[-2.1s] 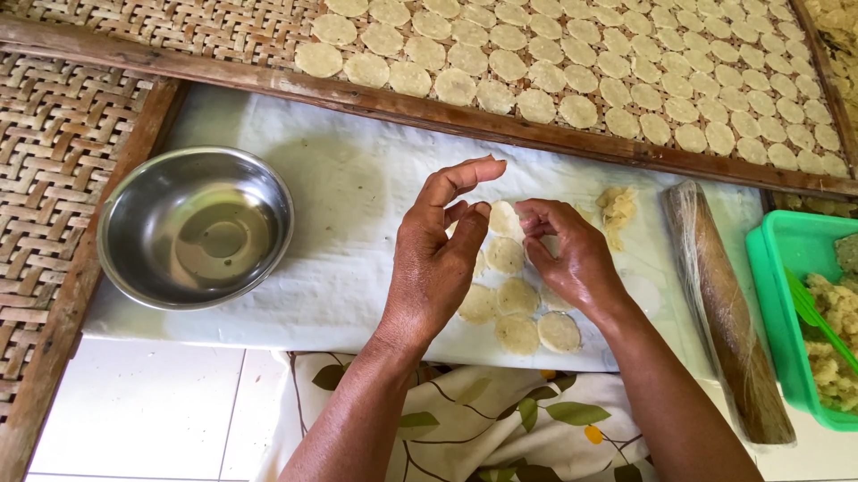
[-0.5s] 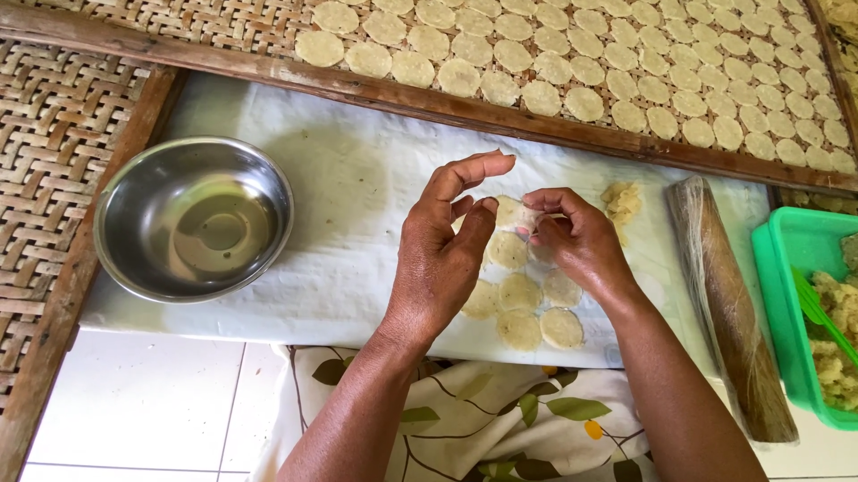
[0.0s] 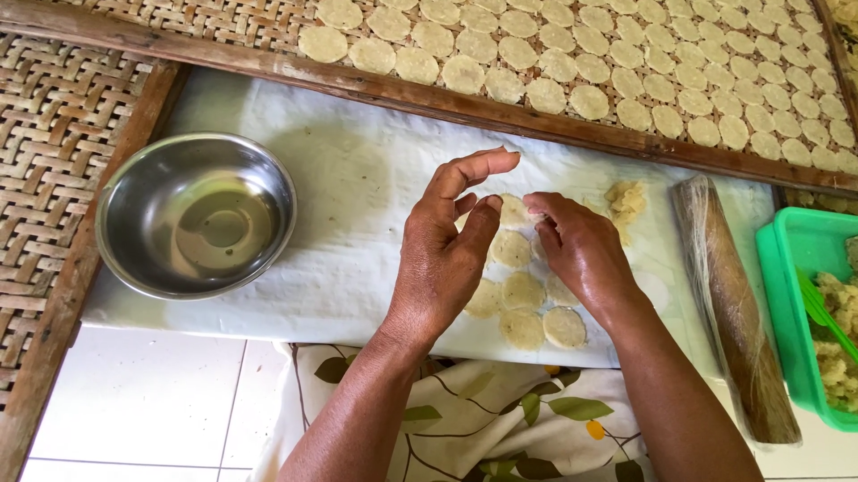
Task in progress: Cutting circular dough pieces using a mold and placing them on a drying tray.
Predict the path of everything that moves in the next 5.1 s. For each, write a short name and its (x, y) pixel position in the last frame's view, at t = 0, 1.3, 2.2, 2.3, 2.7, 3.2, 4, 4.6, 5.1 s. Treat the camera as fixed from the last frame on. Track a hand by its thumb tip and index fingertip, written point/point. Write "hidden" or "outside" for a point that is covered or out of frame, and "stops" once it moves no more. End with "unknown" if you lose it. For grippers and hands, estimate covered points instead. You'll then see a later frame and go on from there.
round dough disc: (564, 328) (564, 328) (564, 328) (564, 328) (564, 328) (564, 328) (559, 323) (580, 315) (618, 282)
dough trimming scrap: (534, 217) (623, 207) (633, 202) (633, 202) (633, 202) (633, 202) (633, 202) (633, 202) hidden
left hand: (492, 203)/(516, 158) (497, 205)/(514, 169) (496, 204)/(513, 165) (496, 203)/(513, 163) (486, 210)/(514, 166) (487, 212)/(513, 166) (491, 213)/(517, 168) (508, 216)/(525, 177) (565, 232)/(606, 241)
right hand: (545, 229)/(530, 207) (639, 198)/(635, 179) (660, 246)/(624, 216) (646, 301)/(605, 264) (596, 392)/(586, 355) (588, 347)/(595, 346) (570, 341)/(559, 305) (593, 335)/(594, 290) (679, 292)/(658, 239)

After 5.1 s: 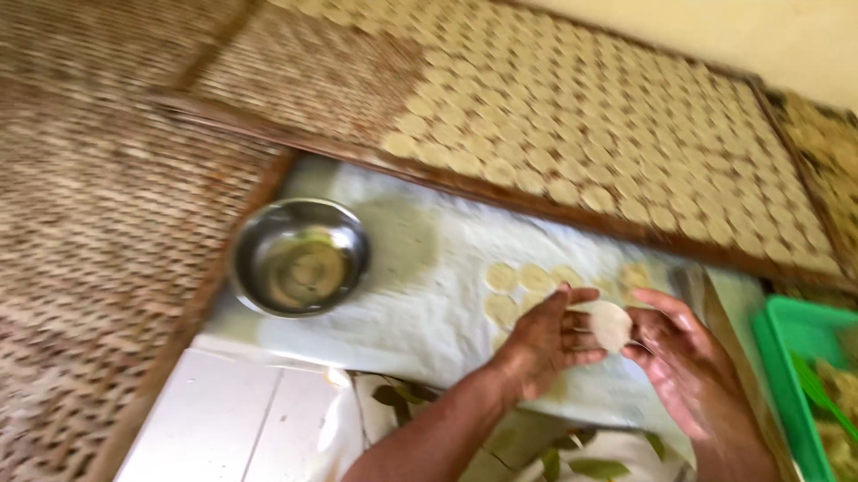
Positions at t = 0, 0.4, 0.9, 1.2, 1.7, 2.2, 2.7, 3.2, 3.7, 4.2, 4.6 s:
round dough disc: (607, 325) (574, 309) (552, 329) (556, 321) (560, 288) (489, 194) (363, 126) (379, 137) (382, 141) (387, 142) (376, 141)
left hand: (564, 284)/(596, 295) (542, 285)/(563, 282) (534, 291)/(545, 268) (523, 276)/(535, 265) (501, 257)/(527, 248) (469, 255)/(477, 236) (470, 260)/(466, 230) (457, 254)/(456, 221) (457, 250)/(458, 222) (456, 249)/(462, 220) (414, 229)/(430, 213)
right hand: (654, 333)/(636, 295) (612, 340)/(607, 296) (575, 326)/(570, 280) (579, 326)/(583, 280) (594, 282)/(579, 255) (507, 187)/(495, 171) (372, 120)/(370, 103) (395, 133)/(387, 113) (407, 135)/(390, 117) (432, 140)/(402, 124) (548, 223)/(548, 210)

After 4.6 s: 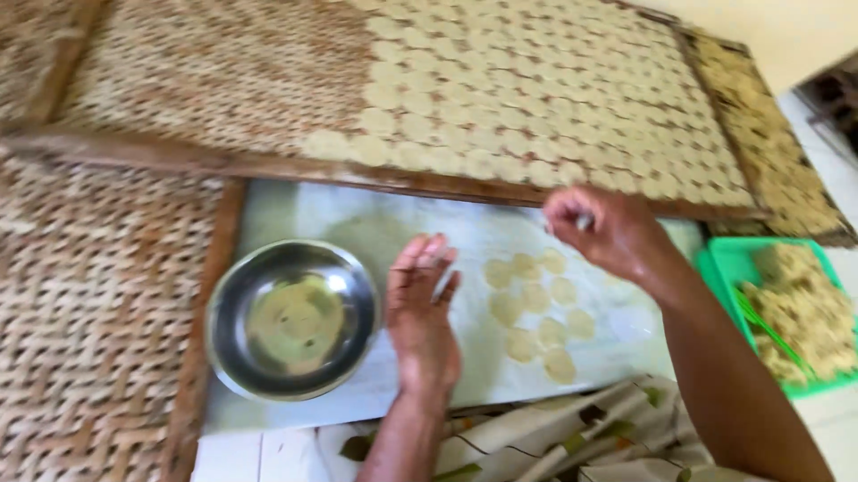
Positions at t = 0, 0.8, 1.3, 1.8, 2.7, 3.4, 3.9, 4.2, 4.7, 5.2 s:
round dough disc: (579, 323) (570, 325) (577, 327) (589, 328) (317, 92) (331, 112) stops
left hand: (410, 267)/(421, 240) (425, 274)/(418, 239) (427, 273)/(421, 236) (431, 271)/(427, 237) (443, 270)/(440, 242) (433, 267)/(430, 235) (433, 267)/(432, 234) (434, 266)/(433, 233) (402, 260)/(408, 233) (407, 267)/(401, 232)
right hand: (553, 230)/(549, 214) (559, 324)/(570, 320) (588, 324)/(578, 317) (592, 327)/(590, 316) (336, 80)/(335, 58) (361, 105)/(349, 88) (380, 108)/(347, 85) (391, 110)/(346, 90) (481, 157)/(460, 137) (564, 306)/(563, 297)

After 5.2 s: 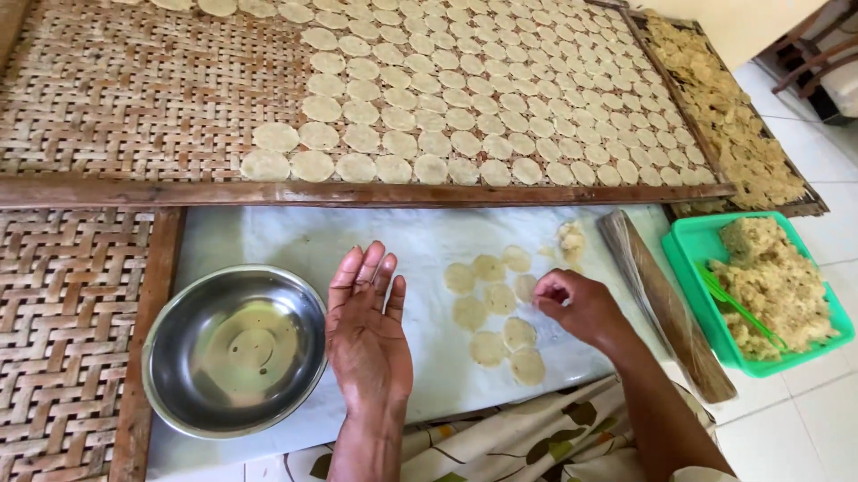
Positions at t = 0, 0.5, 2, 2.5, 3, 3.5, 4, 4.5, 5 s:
round dough disc: (527, 288) (526, 284) (546, 284) (438, 158) (250, 80) (264, 94) stops
left hand: (364, 289)/(356, 253) (369, 293)/(362, 253) (371, 280)/(380, 253) (393, 275)/(391, 247) (397, 277)/(391, 246) (389, 274)/(385, 243) (395, 277)/(389, 243) (377, 276)/(374, 242) (355, 286)/(352, 249)
right hand: (539, 306)/(538, 297) (532, 302)/(523, 286) (558, 287)/(555, 277) (462, 147)/(460, 121) (280, 72)/(272, 54) (305, 96)/(293, 71) (344, 100)/(297, 81) (375, 96)/(331, 80) (527, 243)/(524, 243)

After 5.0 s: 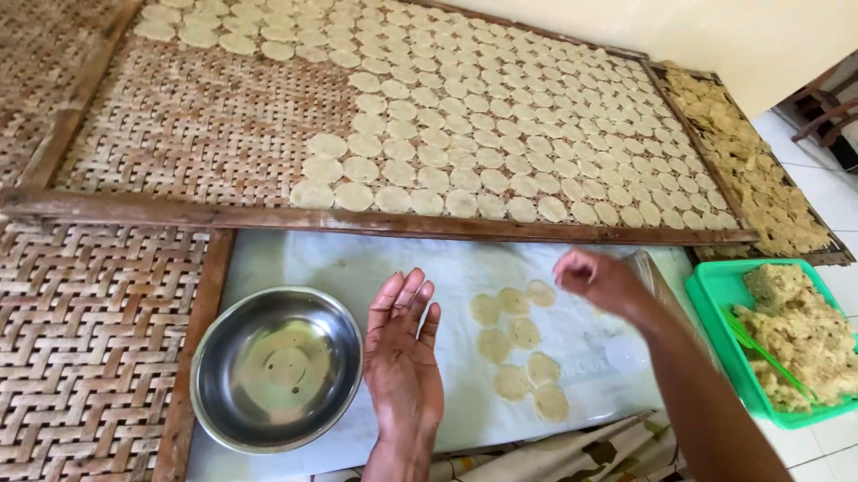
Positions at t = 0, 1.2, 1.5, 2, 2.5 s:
round dough disc: (540, 293) (546, 296) (544, 299) (522, 224) (307, 82)
left hand: (403, 314)/(399, 278) (410, 308)/(409, 275) (410, 308)/(412, 278) (428, 307)/(428, 277) (439, 311)/(434, 279)
right hand: (561, 277)/(558, 277) (553, 294)/(538, 290) (537, 304)/(537, 296) (547, 211)/(544, 206) (337, 71)/(335, 63)

